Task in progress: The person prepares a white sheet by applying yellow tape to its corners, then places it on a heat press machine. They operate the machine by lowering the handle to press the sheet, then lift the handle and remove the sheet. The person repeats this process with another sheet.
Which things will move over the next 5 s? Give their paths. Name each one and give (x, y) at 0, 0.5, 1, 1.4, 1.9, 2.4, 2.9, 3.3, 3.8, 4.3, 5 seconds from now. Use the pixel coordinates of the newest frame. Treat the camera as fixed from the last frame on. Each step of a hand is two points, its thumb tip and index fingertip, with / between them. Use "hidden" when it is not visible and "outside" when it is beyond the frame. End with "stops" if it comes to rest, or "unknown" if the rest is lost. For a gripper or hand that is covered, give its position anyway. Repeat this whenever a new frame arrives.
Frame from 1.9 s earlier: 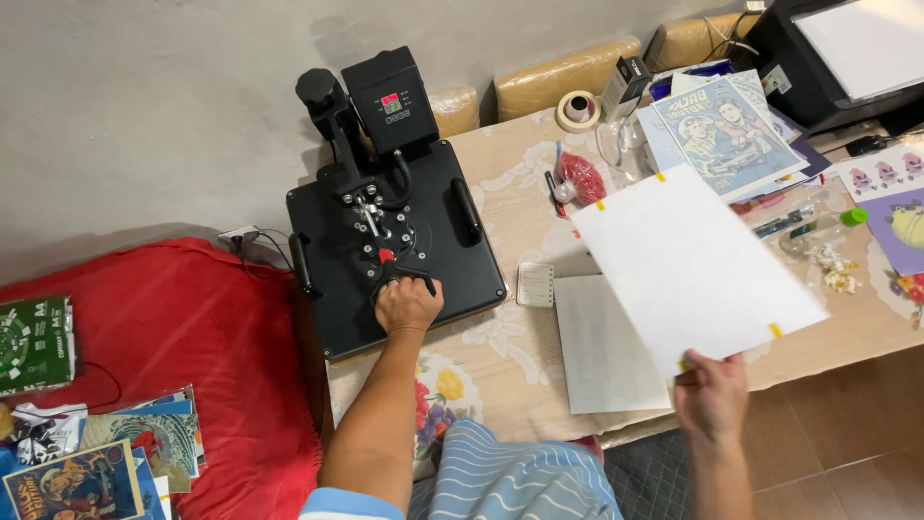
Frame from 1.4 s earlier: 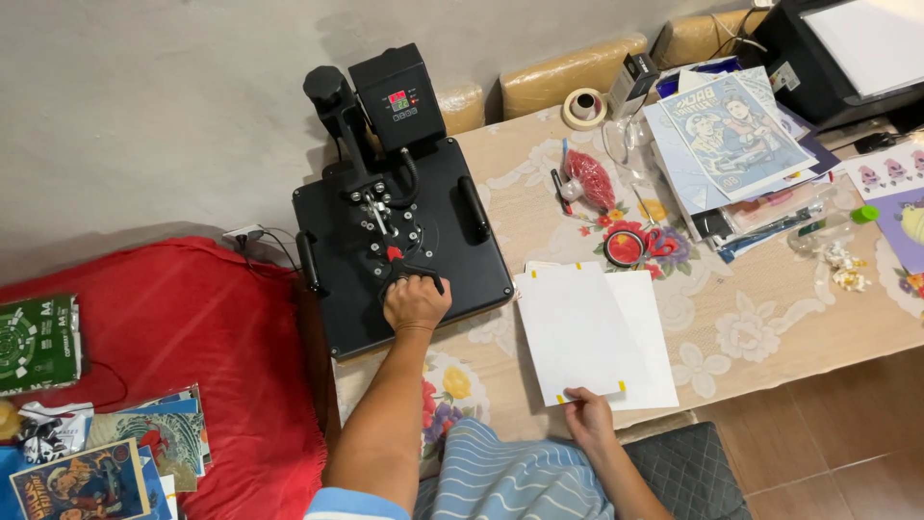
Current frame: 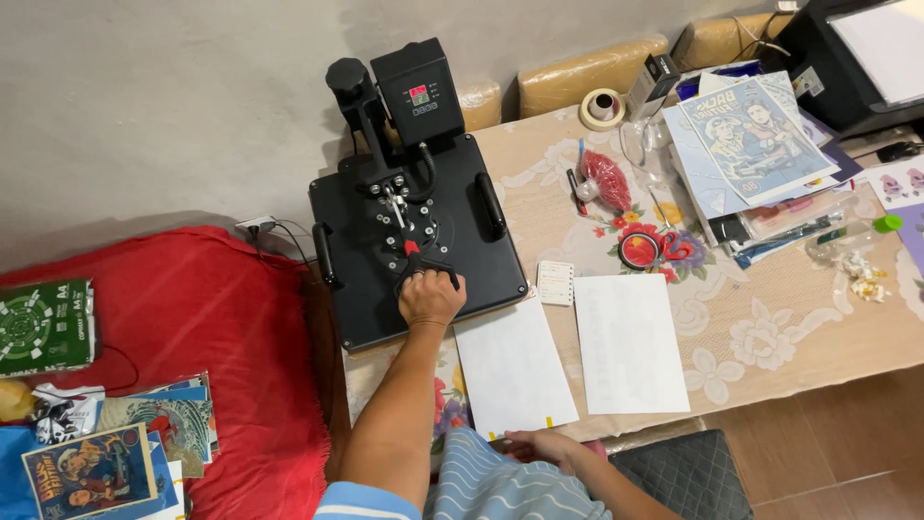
white sheet with yellow tape tabs: (514, 364) (508, 365) (508, 365) (508, 365) (508, 365) (508, 365) (508, 365) (508, 365) (502, 369) (550, 353) (645, 343)
right hand: (504, 432)/(502, 447) (540, 318)/(539, 320) (474, 200)/(486, 204) (478, 203)/(491, 199) (477, 194)/(490, 183) (479, 197)/(490, 186) (563, 293)/(574, 291) (533, 367)/(555, 365) (532, 371)/(554, 373) (589, 356)/(592, 345) (667, 351)/(707, 337)

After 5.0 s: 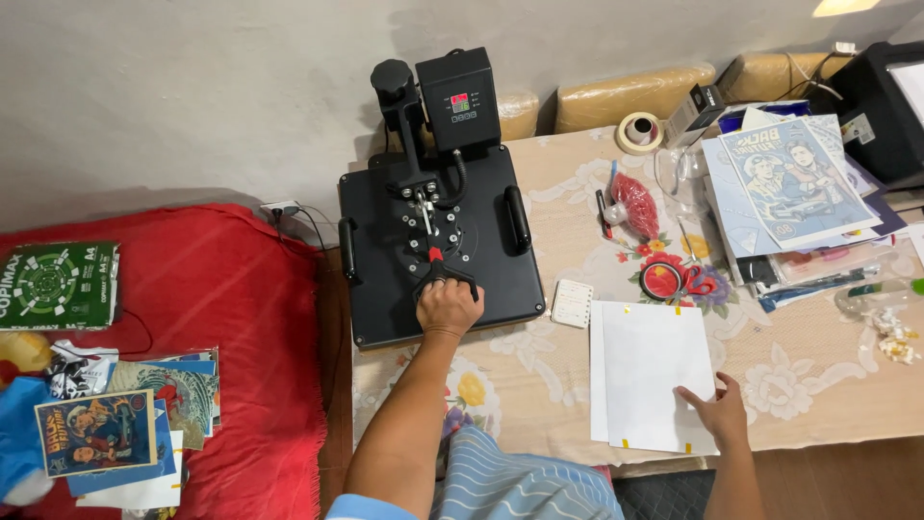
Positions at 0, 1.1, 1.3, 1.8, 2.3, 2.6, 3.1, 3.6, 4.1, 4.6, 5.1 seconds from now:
white sheet with yellow tape tabs: (660, 377) (690, 381) (695, 382) stops
right hand: (680, 386)/(722, 376) (724, 383)/(752, 389) (739, 385)/(759, 390) (753, 368)/(773, 372) (564, 258)/(573, 253) (506, 208)/(513, 214) (501, 198)/(512, 215) (499, 196)/(512, 216) (504, 199)/(519, 210) (509, 205)/(518, 210) (509, 208)/(517, 213)

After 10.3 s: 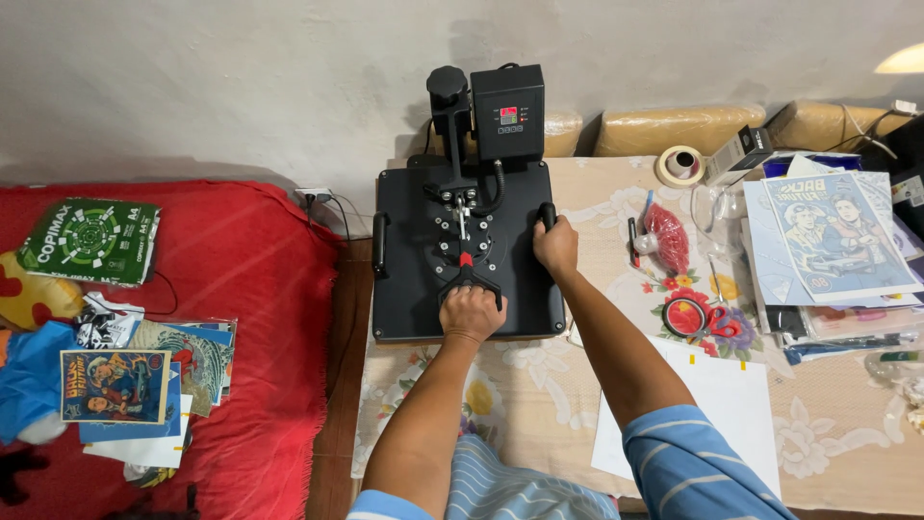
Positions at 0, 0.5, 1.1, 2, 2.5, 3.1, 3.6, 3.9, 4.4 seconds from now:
left hand: (495, 295)/(488, 305) (494, 295)/(488, 306) (494, 295)/(487, 305) (494, 294)/(487, 304) (495, 295)/(487, 305) (493, 298)/(483, 307) (478, 285)/(465, 304) (477, 285)/(463, 305) (485, 294)/(476, 306)

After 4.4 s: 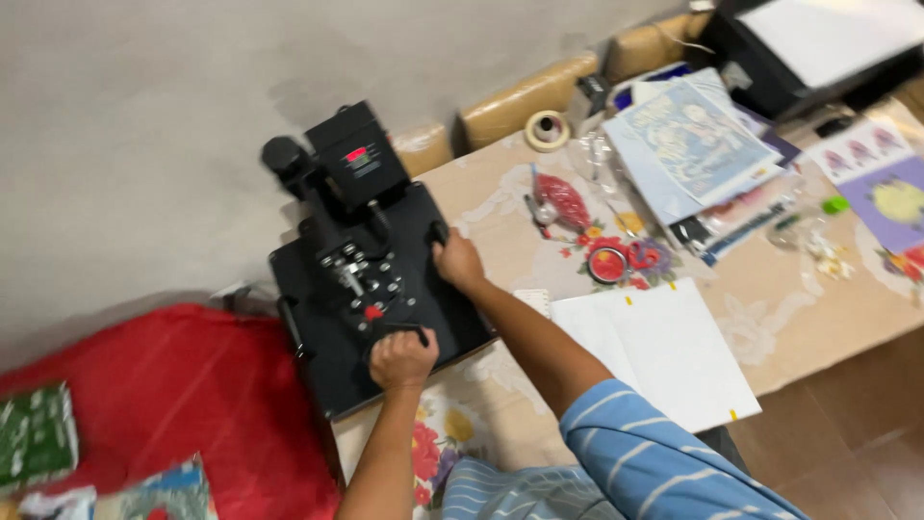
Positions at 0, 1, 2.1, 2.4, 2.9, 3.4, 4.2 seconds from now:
black and red heat press lever handle: (401, 351) (407, 346) (407, 345) (406, 346) (379, 346) (272, 153) (272, 157)
left hand: (418, 330)/(414, 345) (423, 325)/(422, 338) (423, 324)/(420, 337) (424, 325)/(421, 339) (409, 307)/(396, 340) (307, 125)/(294, 159) (203, 190)/(200, 213)

